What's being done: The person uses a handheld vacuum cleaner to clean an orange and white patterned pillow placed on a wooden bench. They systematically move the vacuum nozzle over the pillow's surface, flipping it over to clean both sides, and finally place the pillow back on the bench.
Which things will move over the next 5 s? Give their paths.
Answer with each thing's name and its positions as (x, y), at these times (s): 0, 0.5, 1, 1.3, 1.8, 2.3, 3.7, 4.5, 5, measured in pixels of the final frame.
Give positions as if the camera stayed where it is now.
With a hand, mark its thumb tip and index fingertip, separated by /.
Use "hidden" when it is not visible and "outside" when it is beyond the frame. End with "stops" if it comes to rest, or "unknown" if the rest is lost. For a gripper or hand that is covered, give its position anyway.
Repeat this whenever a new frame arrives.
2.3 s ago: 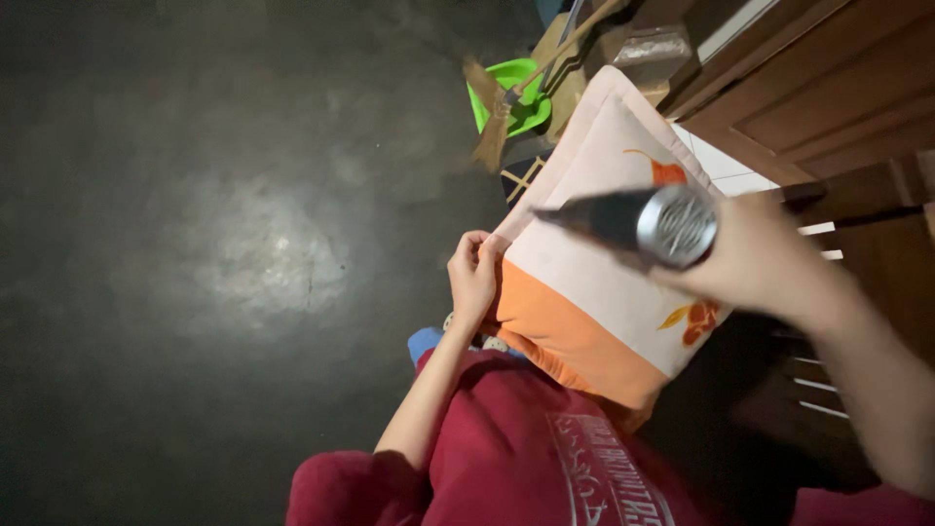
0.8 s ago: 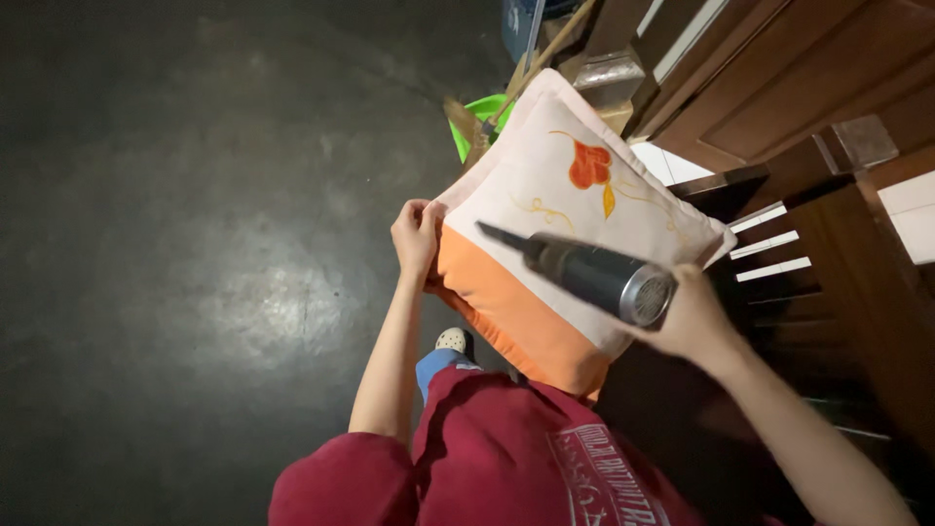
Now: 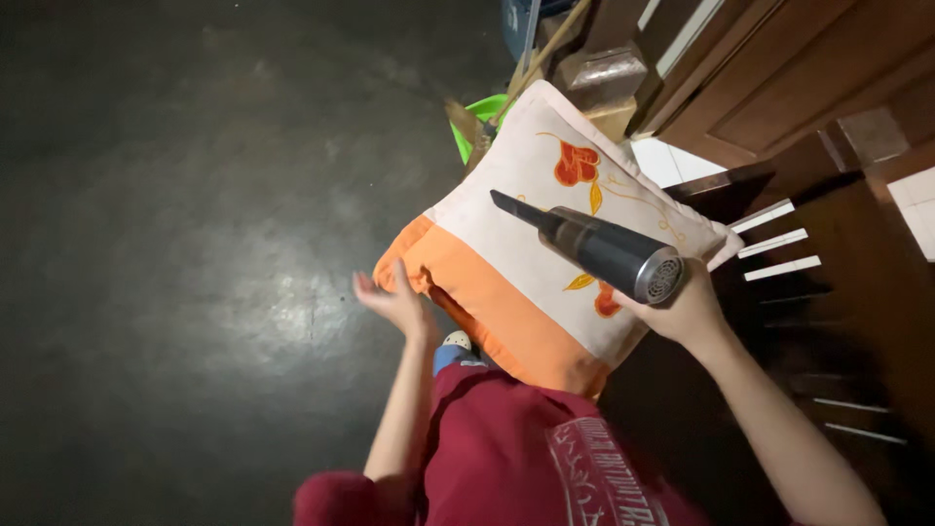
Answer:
orange and white floral pillow: (552, 245) (557, 241) (572, 228) (560, 237) (552, 261) (559, 229) (560, 231) stops
black handheld vacuum cleaner: (599, 251) (627, 239) (629, 224) (607, 220) (608, 229) (579, 236) (577, 296) (588, 306) (591, 318)
left hand: (398, 261)/(362, 270) (516, 290)/(486, 272) (518, 271)/(501, 257) (503, 258)/(495, 246) (513, 271)/(476, 251) (545, 285)/(512, 225) (537, 280)/(502, 223) (540, 292)/(498, 231) (543, 296)/(509, 233)
right hand: (613, 295)/(632, 272) (636, 278)/(641, 256) (637, 256)/(644, 229) (610, 255)/(623, 242) (610, 256)/(632, 250) (586, 263)/(608, 257) (592, 319)/(612, 305) (596, 340)/(612, 321) (602, 345)/(611, 332)

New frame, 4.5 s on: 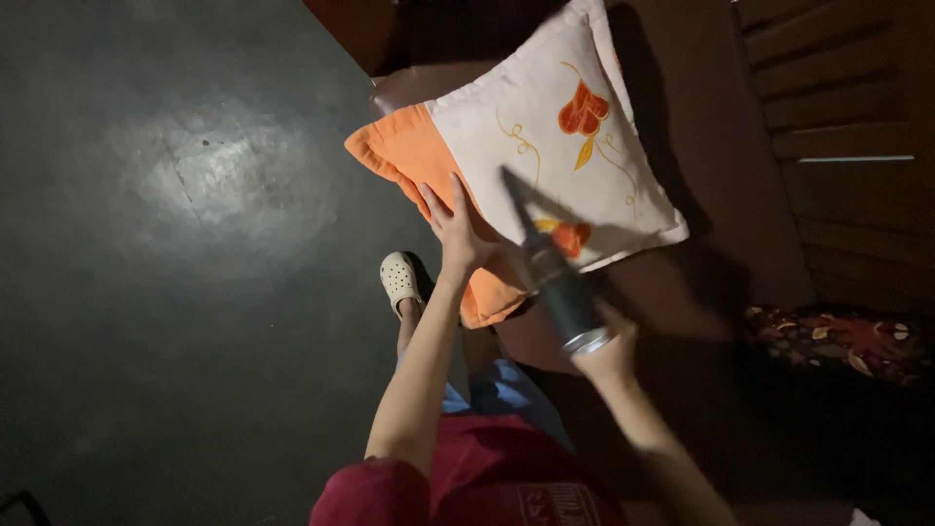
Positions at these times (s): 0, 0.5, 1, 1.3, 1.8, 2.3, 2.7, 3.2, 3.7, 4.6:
orange and white floral pillow: (523, 164) (529, 174) (544, 183) (545, 188) (538, 196) (540, 195) (525, 180) (533, 170) (537, 165) (539, 164)
black handheld vacuum cleaner: (560, 283) (562, 305) (559, 337) (601, 316) (583, 332) (598, 334) (572, 346) (604, 317) (596, 317) (599, 336)
left hand: (506, 246)/(450, 176) (509, 253)/(464, 182) (504, 280)/(487, 196) (507, 278)/(492, 199) (501, 277)/(488, 201) (506, 279)/(426, 243) (503, 294)/(495, 279) (499, 279)/(500, 275) (501, 267)/(497, 265) (480, 255)/(477, 243)
right hand: (566, 327)/(584, 304) (572, 339)/(583, 323) (578, 368)/(594, 353) (588, 357)/(610, 350) (580, 368)/(605, 356) (591, 369)/(610, 358) (585, 374)/(603, 361) (608, 352)/(627, 340) (610, 355)/(629, 344) (613, 371)/(631, 362)

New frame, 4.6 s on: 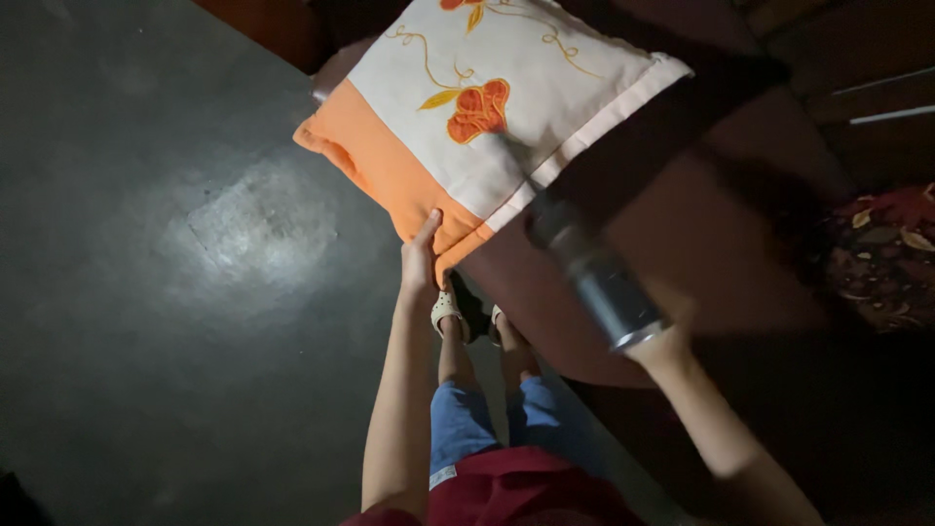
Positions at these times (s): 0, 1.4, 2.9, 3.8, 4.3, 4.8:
orange and white floral pillow: (470, 96) (480, 64) (483, 102) (487, 117) (479, 129) (475, 143)
black handheld vacuum cleaner: (590, 267) (610, 262) (629, 225) (624, 244) (647, 218) (636, 233)
left hand: (435, 214)/(436, 206) (421, 178)/(436, 201) (422, 206)/(430, 236) (437, 227)/(450, 238) (451, 244)/(455, 234) (465, 263)/(413, 253)
right hand: (616, 302)/(634, 286) (626, 282)/(644, 269) (640, 254)/(658, 253) (638, 288)/(662, 259) (645, 264)/(686, 257) (628, 285)/(659, 283)

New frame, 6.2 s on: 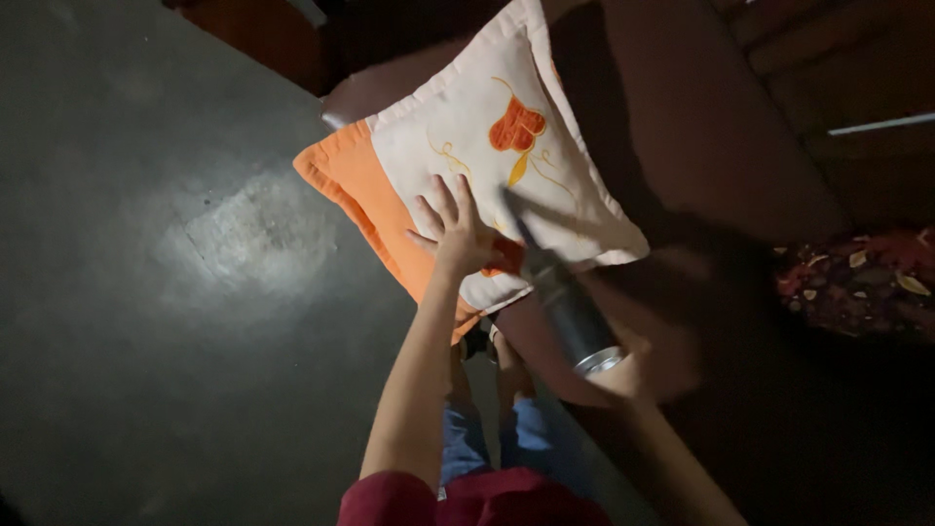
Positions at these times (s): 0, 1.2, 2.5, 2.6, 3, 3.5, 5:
orange and white floral pillow: (470, 181) (467, 179) (460, 204) (458, 209) (461, 220) (462, 222) (461, 202)
black handheld vacuum cleaner: (567, 304) (564, 265) (487, 228) (521, 199) (509, 172) (513, 129) (563, 191)
left hand: (500, 247)/(458, 178) (518, 256)/(462, 175) (479, 240)/(463, 195) (474, 243)/(465, 198) (473, 253)/(469, 206) (474, 257)/(468, 207) (488, 246)/(457, 191)
right hand: (581, 355)/(600, 330) (565, 312)/(592, 277) (497, 273)/(537, 238) (519, 250)/(558, 235) (500, 218)/(553, 222) (510, 193)/(556, 185) (565, 235)/(599, 232)

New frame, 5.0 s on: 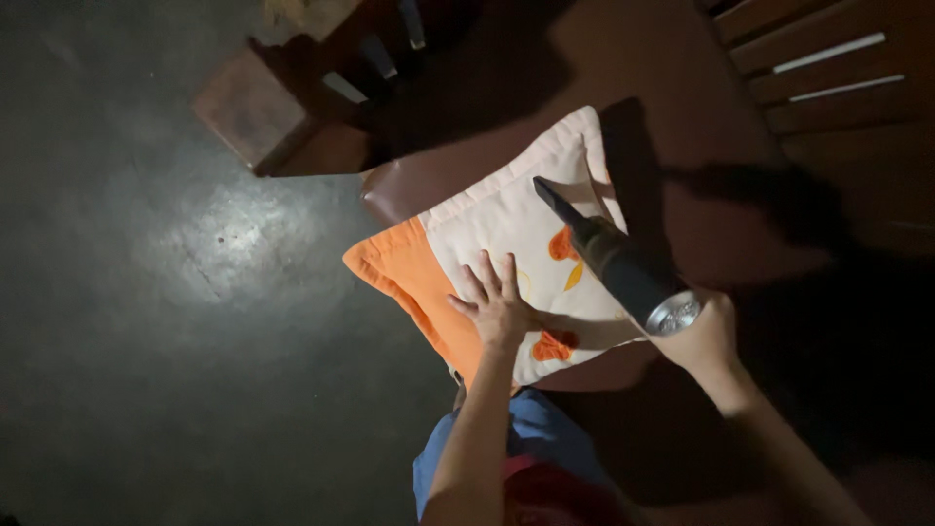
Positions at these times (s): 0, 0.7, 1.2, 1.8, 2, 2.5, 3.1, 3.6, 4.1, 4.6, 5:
orange and white floral pillow: (508, 260) (527, 265) (533, 265) (543, 261) (545, 260) (546, 263) (551, 258) (548, 251) (537, 246) (536, 258) (534, 256)
black handheld vacuum cleaner: (625, 266) (640, 280) hidden hidden hidden hidden hidden hidden hidden hidden hidden
left hand: (534, 302)/(507, 251) (543, 340)/(487, 253) (547, 338)/(482, 253) (537, 317)/(486, 246) (548, 326)/(485, 242) (539, 328)/(478, 242) (538, 323)/(477, 235) (530, 312)/(490, 240) (555, 314)/(515, 272) (556, 322)/(510, 260) (552, 322)/(504, 261)

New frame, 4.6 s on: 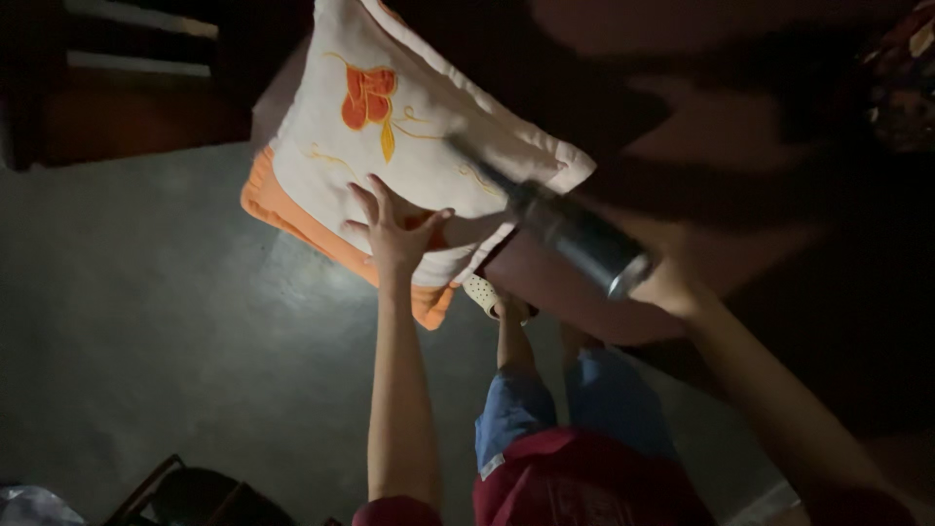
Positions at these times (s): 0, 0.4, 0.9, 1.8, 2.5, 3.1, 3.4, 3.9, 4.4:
orange and white floral pillow: (392, 153) (391, 152) (396, 158) (390, 139) (405, 136) (400, 127) stops
black handheld vacuum cleaner: hidden hidden hidden hidden hidden (639, 235) (638, 216) (618, 263) (634, 253)
left hand: (453, 212)/(365, 169) (449, 215)/(365, 172) (454, 214)/(368, 166) (447, 196)/(369, 159) (506, 190)/(531, 179) (511, 178)/(517, 173) (510, 173)/(516, 166) (502, 169)/(509, 162) (500, 164)/(502, 159)

